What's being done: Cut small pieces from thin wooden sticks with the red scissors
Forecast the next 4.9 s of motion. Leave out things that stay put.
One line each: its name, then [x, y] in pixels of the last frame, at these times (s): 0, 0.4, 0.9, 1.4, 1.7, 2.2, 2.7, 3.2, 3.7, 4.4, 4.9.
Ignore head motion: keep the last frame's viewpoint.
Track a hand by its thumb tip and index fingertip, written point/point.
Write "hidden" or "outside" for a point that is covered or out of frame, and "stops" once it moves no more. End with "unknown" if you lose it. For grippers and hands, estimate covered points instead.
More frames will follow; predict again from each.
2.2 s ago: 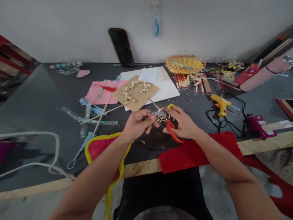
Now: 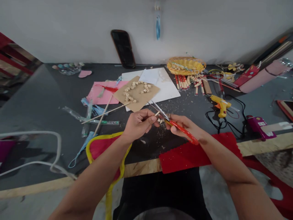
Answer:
scissors with red and yellow handles: [172, 122] [173, 123] [180, 106] [180, 105] [180, 105] [180, 105] [179, 106] [179, 107] [167, 117] stops
thin wooden stick: [148, 122] [144, 120] [148, 121] [143, 124] [146, 124] [149, 124] [139, 121] [146, 124] [142, 122] stops
left hand: [158, 117]/[155, 121] [155, 113]/[152, 118] [157, 117]/[158, 119] [159, 120]/[161, 121] [161, 120]/[162, 121] [162, 122]/[165, 123] [153, 112]/[148, 112] [159, 115]/[157, 113] [153, 112]/[148, 109] [153, 114]/[146, 110] [154, 115]/[145, 112]
right hand: [169, 130]/[163, 126] [169, 132]/[162, 114] [181, 112]/[183, 99] [167, 122]/[168, 119] [168, 117]/[167, 119] [164, 122]/[165, 126] [180, 112]/[181, 105] [182, 112]/[183, 103] [170, 124]/[167, 106] [169, 125]/[164, 108] [169, 124]/[164, 111]

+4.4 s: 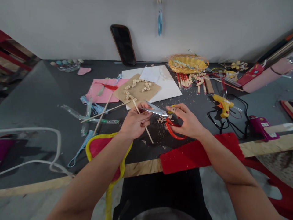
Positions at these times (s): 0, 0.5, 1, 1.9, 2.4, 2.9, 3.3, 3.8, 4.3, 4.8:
scissors with red and yellow handles: [168, 117] [168, 118] [181, 102] [180, 105] stops
thin wooden stick: [143, 122] [143, 121] [146, 125] [146, 125] [146, 126] [146, 127] [145, 126] [145, 127] [146, 127] [148, 129]
left hand: [154, 113]/[147, 109] [155, 114]/[146, 111] [159, 112]/[156, 111] [148, 104]/[152, 103] [152, 109]/[155, 104] [153, 111]/[153, 103] [154, 111]/[154, 103] [153, 111]/[154, 103] [155, 111]/[154, 104] [157, 113]/[158, 106]
right hand: [171, 125]/[166, 107] [171, 123]/[165, 110] [184, 108]/[184, 97] [180, 110]/[172, 107] [169, 116]/[164, 114] [170, 112]/[165, 110] [174, 110]/[169, 110] [172, 114]/[166, 113] [168, 113]/[164, 112] [170, 110]/[168, 112]

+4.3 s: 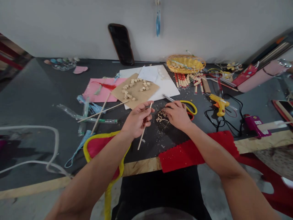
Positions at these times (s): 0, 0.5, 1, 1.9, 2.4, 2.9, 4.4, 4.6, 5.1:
scissors with red and yellow handles: [178, 104] [178, 104] [178, 104] [178, 104] [178, 104] [178, 104] [167, 116] stops
thin wooden stick: [145, 126] [147, 128] [150, 130] [152, 134] [151, 135] [151, 134] [144, 128] stops
left hand: [153, 111]/[153, 103] [156, 113]/[156, 105] [162, 116]/[162, 111] [167, 119]/[164, 120] [167, 120]/[162, 120] [167, 118]/[164, 121] [155, 113]/[151, 110] stops
right hand: [166, 112]/[162, 111] [168, 110]/[166, 111] [169, 111]/[168, 111] [165, 117]/[163, 115] [165, 117]/[164, 117] [166, 119]/[162, 121] [165, 129]/[163, 107] [166, 128]/[163, 108] [170, 121]/[164, 108]

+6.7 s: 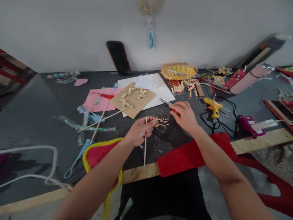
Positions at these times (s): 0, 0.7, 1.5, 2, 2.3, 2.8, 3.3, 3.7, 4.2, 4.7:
scissors with red and yellow handles: [174, 108] [175, 107] [175, 107] [175, 107] [175, 108] [177, 100] [165, 124] stops
thin wooden stick: [146, 141] [151, 140] [149, 141] [148, 141] [145, 137] [142, 135] [138, 127] [138, 128] hidden hidden
left hand: [159, 120]/[156, 122] [161, 121]/[162, 120] [163, 123]/[160, 126] [164, 123]/[160, 127] [157, 118]/[156, 122] [149, 121]/[149, 124] [147, 124]/[148, 124] [149, 128]/[150, 126] [153, 131]/[151, 133] [152, 128]/[151, 130]
right hand: [171, 113]/[168, 108] [163, 118]/[162, 118] [161, 121]/[160, 121] [168, 115]/[165, 115] [178, 112]/[177, 106] [176, 108]/[178, 96] [167, 142]/[159, 116] [168, 141]/[159, 118] [169, 135]/[160, 121] [166, 136]/[159, 120]

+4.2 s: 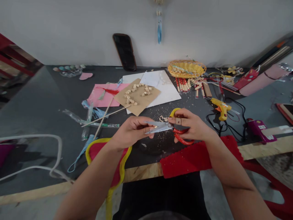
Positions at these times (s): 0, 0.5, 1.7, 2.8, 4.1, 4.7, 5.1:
scissors with red and yellow handles: [173, 126] [171, 125] [166, 118] [181, 103] [181, 106] stops
thin wooden stick: hidden hidden hidden [143, 133] [151, 142] stops
left hand: [160, 131]/[157, 133] [159, 128]/[157, 130] [149, 115]/[151, 113] [156, 117]/[154, 119] [171, 127]/[167, 132] stops
right hand: [175, 136]/[167, 121] [172, 136]/[165, 120] [167, 126]/[164, 111] [181, 111]/[183, 97] [167, 126]/[166, 125] stops

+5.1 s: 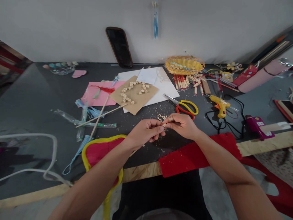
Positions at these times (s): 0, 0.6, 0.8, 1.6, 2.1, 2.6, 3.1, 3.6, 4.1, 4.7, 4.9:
thin wooden stick: [147, 141] [150, 128] [151, 129] [148, 132] [147, 132] [147, 132] [145, 132] [144, 132] [142, 123] [138, 127] [141, 128]
left hand: [168, 127]/[165, 132] [164, 125]/[163, 128] [164, 125]/[163, 129] [162, 126]/[164, 128] [161, 126]/[162, 127] [161, 125]/[161, 127] [160, 125]/[161, 128] [160, 124]/[161, 127] [152, 117]/[153, 120] [145, 110]/[143, 115] [148, 110]/[147, 114]
right hand: [165, 125]/[163, 125] [166, 122]/[164, 122] [167, 123]/[164, 123] [168, 123]/[168, 123] [166, 123]/[167, 122] [166, 123]/[167, 122] [166, 123]/[167, 121] [166, 122]/[166, 119] [169, 117]/[166, 118] [182, 110]/[182, 104] [182, 109]/[183, 102]

